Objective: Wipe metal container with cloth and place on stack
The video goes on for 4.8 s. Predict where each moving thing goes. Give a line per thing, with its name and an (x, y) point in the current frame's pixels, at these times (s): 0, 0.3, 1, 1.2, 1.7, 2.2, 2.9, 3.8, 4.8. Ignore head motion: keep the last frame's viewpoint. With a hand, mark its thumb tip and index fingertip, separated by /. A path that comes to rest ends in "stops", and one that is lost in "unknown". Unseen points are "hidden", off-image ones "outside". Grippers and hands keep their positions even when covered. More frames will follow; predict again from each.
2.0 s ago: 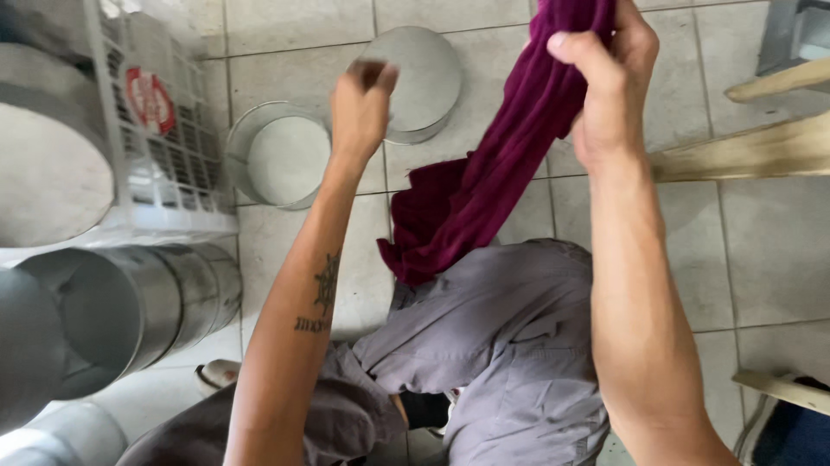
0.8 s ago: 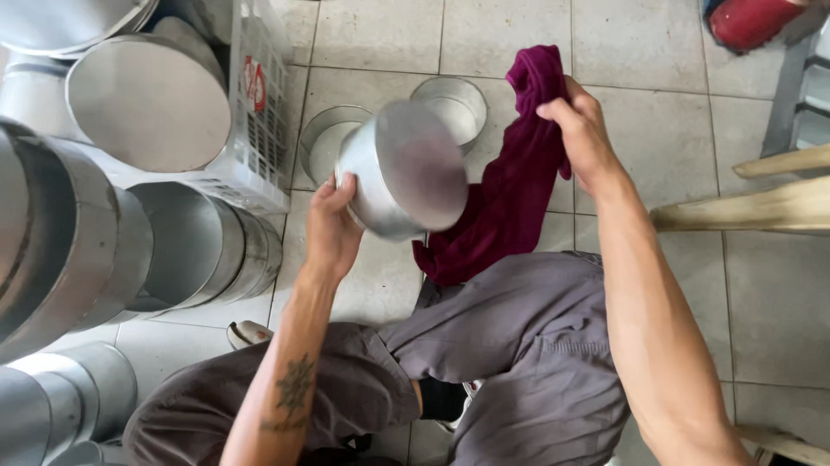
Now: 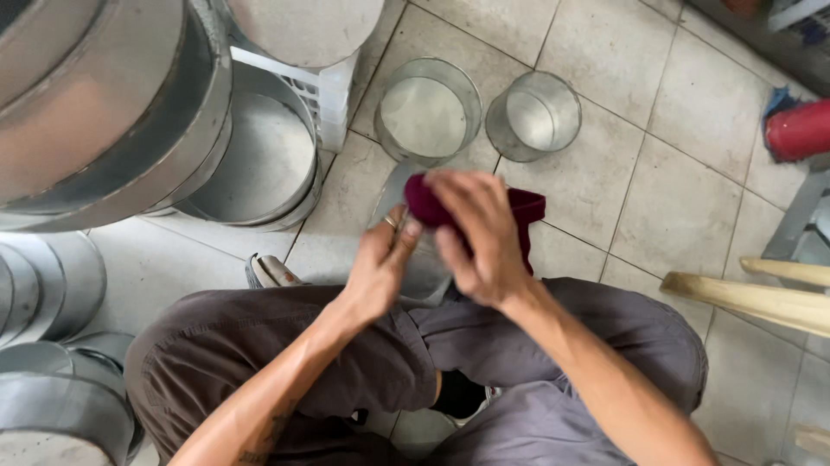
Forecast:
round metal pan: (412, 236) (433, 238) (400, 232) (384, 230) (370, 224) (413, 217) (405, 227) (405, 227) (405, 238)
maroon cloth: (499, 214) (498, 239) (500, 210) (488, 204) (484, 190) (469, 224) (510, 229) (519, 232) (521, 232)
left hand: (418, 218)/(428, 225) (434, 245)/(423, 256) (399, 209)/(393, 212) (395, 212)/(388, 221) (393, 208)/(391, 209) (396, 206)/(408, 221) (387, 214)/(405, 233) (413, 250)/(423, 235) (413, 248)/(401, 206)
right hand: (435, 228)/(426, 179) (465, 175)/(458, 152) (482, 168)/(508, 117) (469, 138)/(468, 106) (472, 111)/(475, 77) (459, 212)/(448, 176) (433, 235)/(422, 212) (426, 208)/(434, 193) (435, 205)/(427, 187)

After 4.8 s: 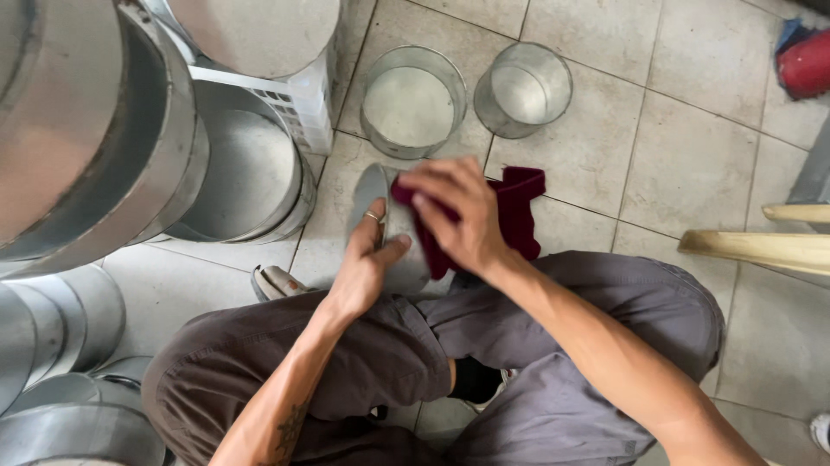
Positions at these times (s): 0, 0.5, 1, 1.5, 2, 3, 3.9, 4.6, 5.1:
round metal pan: (393, 230) (390, 220) (415, 218) (391, 224) (412, 222) (394, 238) (394, 236) (342, 184) (402, 227)
maroon cloth: (503, 210) (501, 210) (502, 212) (505, 210) (501, 211) (499, 216) (518, 216) (490, 207) (520, 212)
left hand: (401, 240)/(386, 199) (405, 238)/(400, 242) (412, 244)/(399, 260) (403, 232)/(397, 241) (402, 252)/(390, 273) (370, 220)/(384, 225) (348, 214)/(360, 220) (266, 213)/(278, 204) (369, 228)/(380, 235)
right hand: (413, 194)/(401, 177) (423, 183)/(406, 157) (459, 145)/(440, 128) (424, 178)/(403, 160) (451, 156)/(426, 138) (407, 229)/(378, 201) (437, 238)/(407, 204) (405, 269)/(375, 223) (460, 192)/(416, 167)

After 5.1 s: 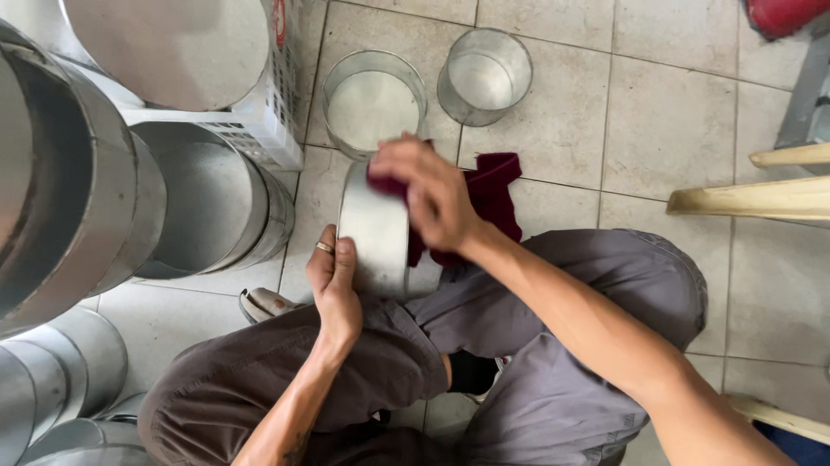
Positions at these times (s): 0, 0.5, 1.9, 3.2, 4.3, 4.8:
round metal pan: (375, 230) (382, 231) (377, 246) (351, 201) (362, 217) (380, 163)
maroon cloth: (480, 201) (480, 197) (479, 231) (444, 196) (468, 198) (485, 199)
left hand: (341, 237)/(355, 241) (363, 246)/(362, 268) (316, 223)/(319, 230) (299, 218)/(317, 220) (306, 226)/(325, 215) (394, 247)/(359, 232)
right hand: (415, 190)/(372, 171) (407, 174)/(368, 163) (386, 190)/(411, 218) (362, 277)/(324, 250) (388, 218)/(349, 186) (403, 158)/(398, 162)

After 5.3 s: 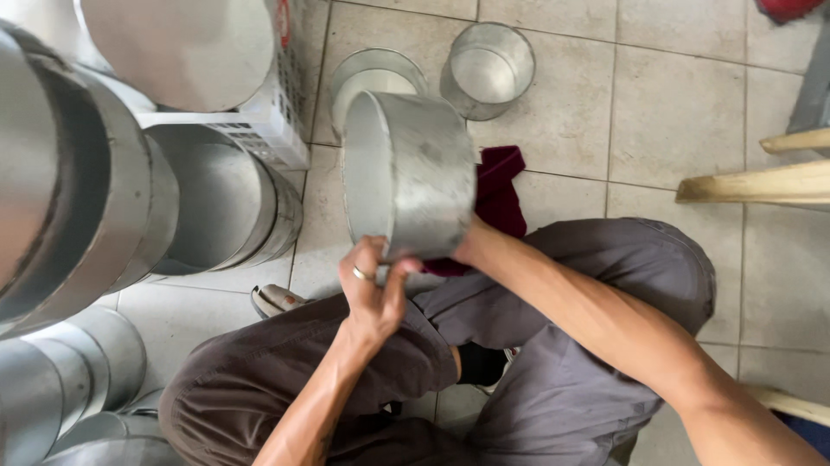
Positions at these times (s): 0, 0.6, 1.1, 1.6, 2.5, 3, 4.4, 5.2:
round metal pan: (409, 175) (377, 203) (359, 196) (327, 181) (392, 248) (399, 181) (391, 214) (349, 213)
maroon cloth: (495, 201) (475, 199) (449, 207) (462, 207) (443, 216) (434, 235) (474, 210) (465, 212)
left hand: (421, 259)/(400, 256) (353, 223)/(358, 230) (316, 226)/(326, 228) (272, 225)/(280, 217) (380, 242)/(364, 255) (345, 197)/(329, 164) (351, 222)/(329, 173) (359, 233)/(317, 176)
right hand: (427, 166)/(419, 174) (403, 242)/(364, 224) (388, 270)/(347, 252) (396, 246)/(378, 220) (413, 182)/(391, 180) (420, 257)/(404, 239) (378, 278)/(384, 283) (381, 272)/(375, 267)

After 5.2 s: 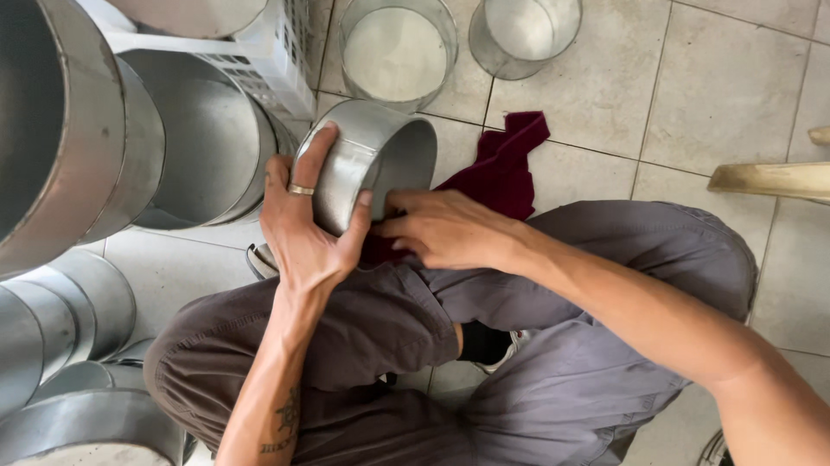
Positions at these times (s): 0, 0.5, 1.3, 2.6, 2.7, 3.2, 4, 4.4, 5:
round metal pan: (366, 175) (365, 167) (377, 186) (369, 171) (368, 180) (407, 132) (373, 168) (380, 148) (379, 166)
maroon cloth: (490, 184) (484, 186) (491, 182) (486, 184) (502, 180) (502, 172) (488, 182) (488, 184) (504, 152)
left hand: (374, 198)/(332, 129) (378, 192)/(336, 123) (367, 160)/(331, 116) (377, 177)/(341, 126) (361, 167)/(328, 120) (433, 216)/(336, 115) (374, 175)/(329, 118) (424, 199)/(342, 114) (388, 187)/(347, 126)
right hand: (394, 241)/(386, 235) (367, 242)/(363, 247) (409, 260)/(383, 241) (397, 249)/(377, 254) (413, 226)/(380, 221) (388, 226)/(399, 222) (375, 251)/(362, 236) (383, 233)/(385, 228) (424, 180)/(400, 166)

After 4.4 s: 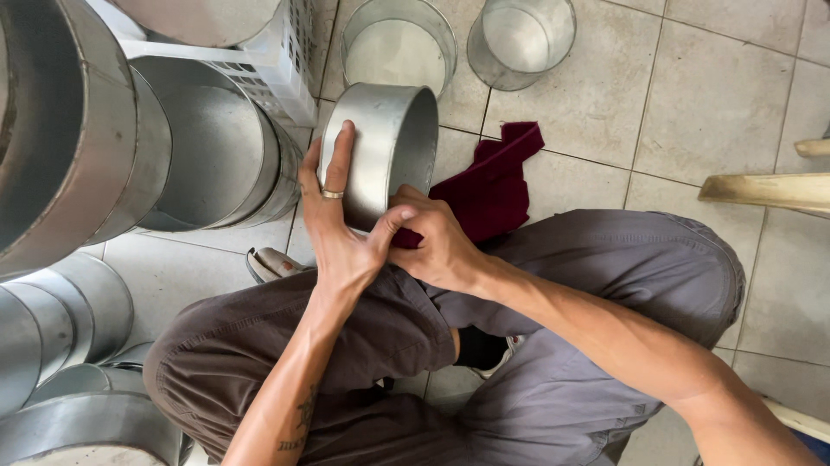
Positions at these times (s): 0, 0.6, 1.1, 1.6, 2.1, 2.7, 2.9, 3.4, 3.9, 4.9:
round metal pan: (379, 158) (377, 176) (379, 194) (383, 198) (413, 193) (429, 193) (425, 192) (408, 203) (399, 176) (416, 192)
maroon cloth: (482, 194) (498, 163) (493, 180) (492, 183) (502, 174) (507, 179) (499, 190) (495, 185) (497, 184) (529, 115)
left hand: (420, 208)/(343, 126) (386, 196)/(346, 137) (383, 191)/(354, 141) (371, 182)/(345, 138) (415, 206)/(378, 149) (398, 199)/(374, 143) (383, 191)/(368, 142) (409, 210)/(377, 155) (383, 186)/(347, 129) (379, 175)/(377, 171)
right hand: (380, 241)/(382, 236) (420, 190)/(398, 175) (417, 245)/(395, 242) (410, 235)/(389, 205) (410, 165)/(408, 153) (414, 183)/(409, 155) (380, 234)/(371, 214) (398, 219)/(397, 220) (433, 255)/(414, 238) (554, 76)/(555, 55)

